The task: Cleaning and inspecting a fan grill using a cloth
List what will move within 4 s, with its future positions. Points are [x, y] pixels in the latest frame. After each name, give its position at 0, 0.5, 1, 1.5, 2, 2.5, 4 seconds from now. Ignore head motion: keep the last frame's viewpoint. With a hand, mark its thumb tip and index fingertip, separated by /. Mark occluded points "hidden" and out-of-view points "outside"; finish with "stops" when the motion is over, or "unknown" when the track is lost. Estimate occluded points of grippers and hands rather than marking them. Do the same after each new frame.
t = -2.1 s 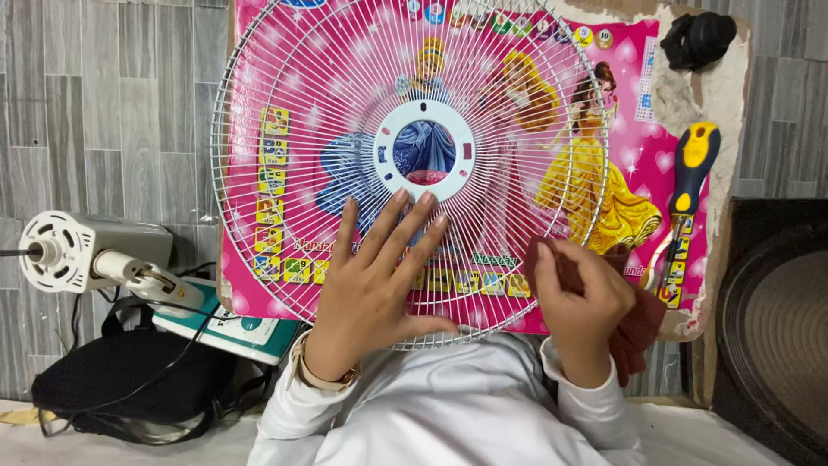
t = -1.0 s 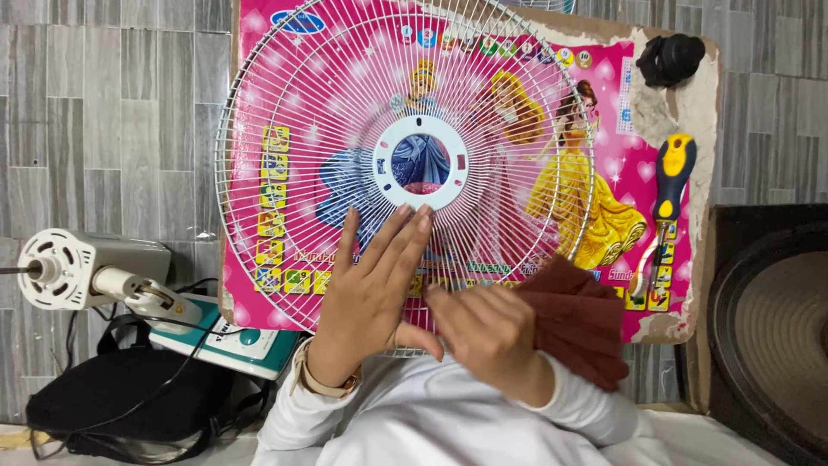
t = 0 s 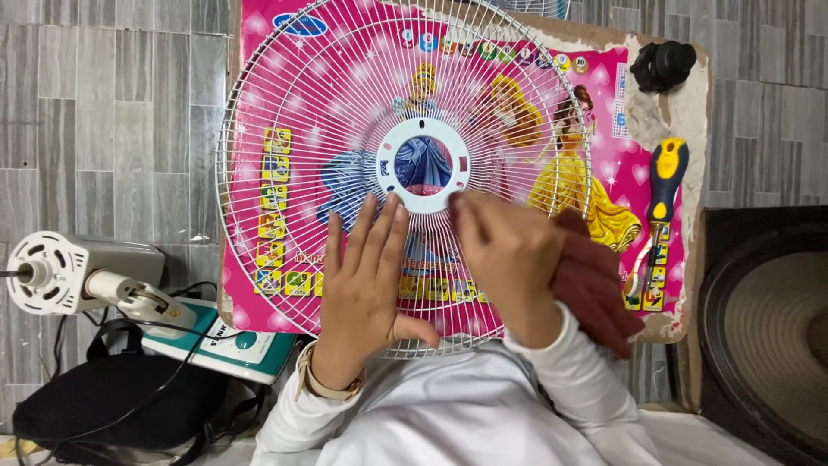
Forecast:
white wire fan grill: [414, 168] [408, 165] [410, 164] [410, 167] [409, 167] [407, 165] [374, 173]
maroon cloth: [593, 282] [616, 278] [609, 287] [638, 273] [622, 266] [602, 258] [602, 255]
left hand: [452, 344]/[404, 209] [449, 292]/[429, 223] [442, 281]/[429, 222] [441, 283]/[429, 226] [438, 281]/[429, 225] [439, 280]/[426, 223] [510, 111]/[514, 139]
right hand: [467, 202]/[464, 197] [515, 228]/[519, 243] [493, 273]/[493, 275] [546, 209]/[548, 205] [514, 215]/[514, 207] [468, 237]/[462, 229] [511, 248]/[512, 244]

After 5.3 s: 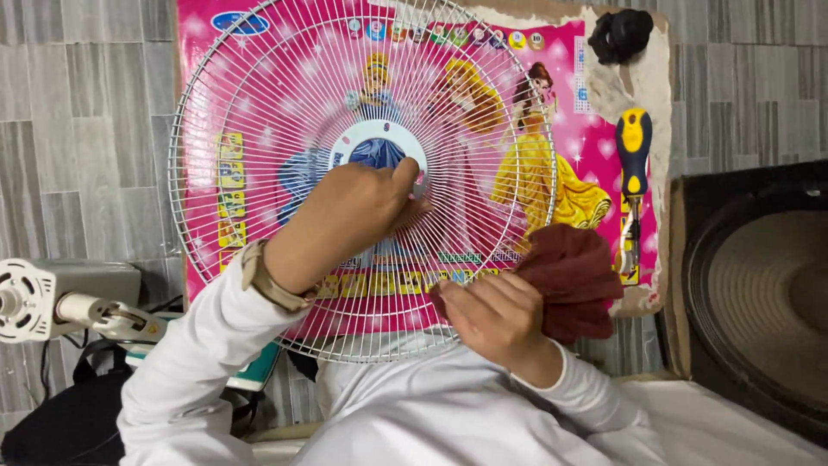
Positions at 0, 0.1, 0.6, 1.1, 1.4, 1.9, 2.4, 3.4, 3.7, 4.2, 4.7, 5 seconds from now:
maroon cloth: [569, 274] [596, 272] [607, 262] [587, 262] [595, 250] [585, 234] [599, 212] [556, 212] [546, 214] [568, 203] [581, 203] [581, 219]
left hand: [419, 200]/[403, 182] [416, 206]/[405, 185] [393, 200]/[397, 189] [388, 201]/[401, 190] [393, 200]/[400, 190] [395, 199]/[400, 190] [396, 202]/[403, 192] [385, 194]/[399, 183] [384, 196]/[398, 182] [381, 194]/[398, 186] [390, 201]/[402, 188] [391, 203]/[403, 187]
right hand: [447, 286]/[442, 289] [499, 239]/[507, 262] [504, 201]/[508, 233] [466, 261]/[470, 272] [489, 216]/[490, 233] [467, 213]/[466, 224] [495, 140]/[499, 143] [428, 223]/[426, 231] [409, 236]/[412, 242] [466, 189]/[473, 208] [497, 197]/[501, 219] [502, 235]/[507, 259]

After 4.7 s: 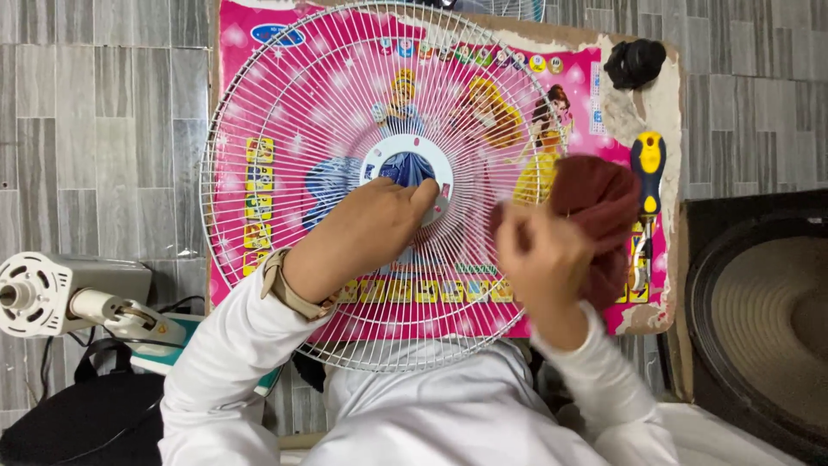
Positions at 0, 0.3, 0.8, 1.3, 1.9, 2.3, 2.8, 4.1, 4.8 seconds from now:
white wire fan grill: [397, 181] [397, 180] [396, 184] [394, 179] [383, 197] [386, 198] stops
maroon cloth: [596, 215] [594, 231] [600, 217] [598, 218] [585, 260] [587, 256] [587, 245] [578, 221] [565, 214]
left hand: [413, 211]/[423, 199] [413, 213]/[424, 198] [411, 211]/[424, 200] [455, 224]/[420, 199] [444, 287]/[413, 191] [424, 304]/[405, 218] [433, 300]/[412, 214] stops
right hand: [514, 209]/[518, 230] [518, 246]/[523, 269] [544, 207]/[544, 214] [525, 215]/[523, 218] [481, 270]/[480, 282] [481, 265]/[481, 279] [493, 260]/[494, 275] [462, 238]/[460, 244] [434, 259]/[443, 271]

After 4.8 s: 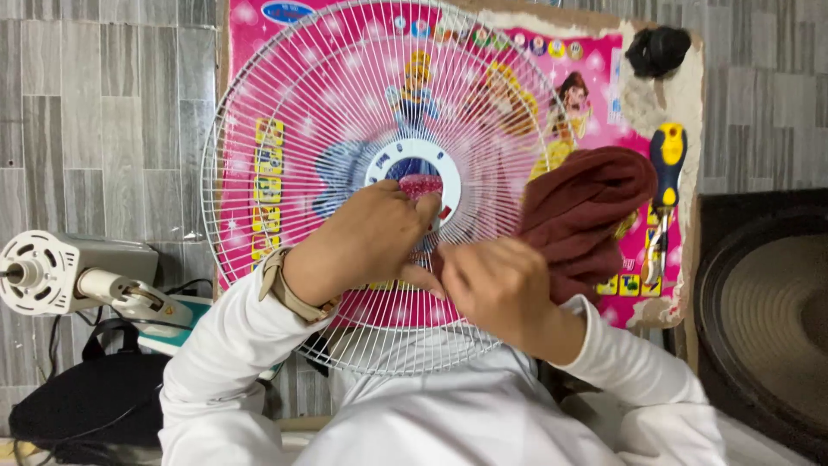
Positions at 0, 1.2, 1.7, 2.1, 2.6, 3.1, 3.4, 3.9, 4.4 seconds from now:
maroon cloth: [585, 214] [633, 210] [619, 237] [612, 241] [646, 210] [623, 230] [645, 205] [606, 219] [584, 215]
left hand: [441, 292]/[422, 207] [360, 294]/[406, 212] [421, 304]/[413, 203] [420, 303]/[410, 208] [427, 297]/[411, 215] [417, 315]/[414, 222] stops
right hand: [444, 254]/[453, 267] [577, 227]/[574, 222] [527, 248]/[526, 260] [502, 267]/[502, 278] [557, 180]/[562, 184] [510, 235]/[514, 257] [552, 180]/[556, 186] [482, 221]/[482, 230] [454, 245]/[457, 251]

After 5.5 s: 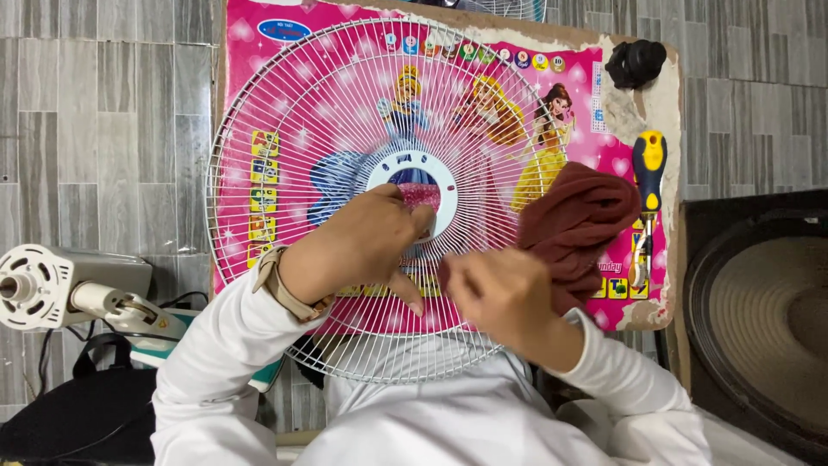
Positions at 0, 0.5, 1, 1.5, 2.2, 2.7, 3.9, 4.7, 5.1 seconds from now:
maroon cloth: [578, 225] [596, 236] [609, 238] [609, 234] [597, 256] [582, 262] [577, 278] stops
left hand: [423, 311]/[416, 229] [419, 314]/[416, 228] [416, 316]/[414, 229] [351, 285]/[401, 217] [428, 295]/[413, 213] [415, 304]/[406, 219] [412, 306]/[397, 228] stops
right hand: [460, 261]/[457, 270] [505, 254]/[506, 267] [532, 243]/[533, 250] [543, 242]/[541, 241] [489, 276]/[491, 294] [469, 297]/[467, 300] stops

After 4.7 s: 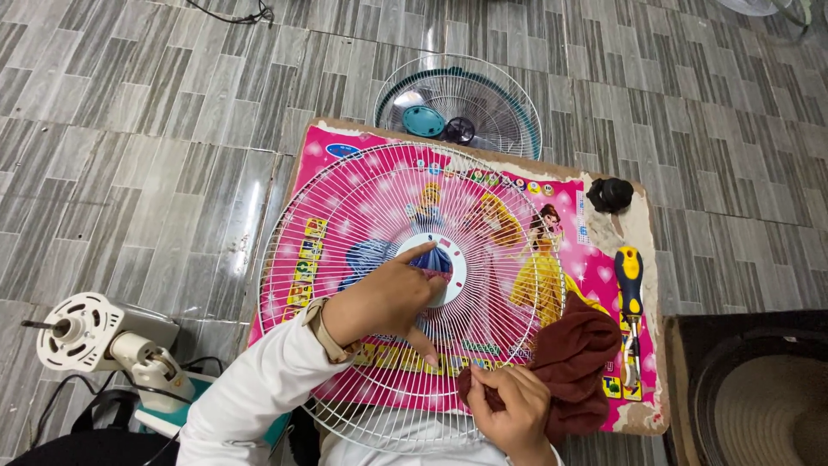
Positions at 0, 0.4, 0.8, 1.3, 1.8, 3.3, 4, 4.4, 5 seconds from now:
maroon cloth: [576, 360] [576, 357] [574, 356] [574, 355] [575, 356] [573, 353] [576, 357] [614, 332] [593, 326]
right hand: [475, 376]/[479, 376] [475, 376]/[478, 376] [476, 375]/[478, 375] [477, 376]/[479, 373] [476, 374]/[478, 372] [476, 373]/[478, 373] [479, 375]/[482, 376] [544, 321]/[546, 323] [511, 313]/[513, 326]

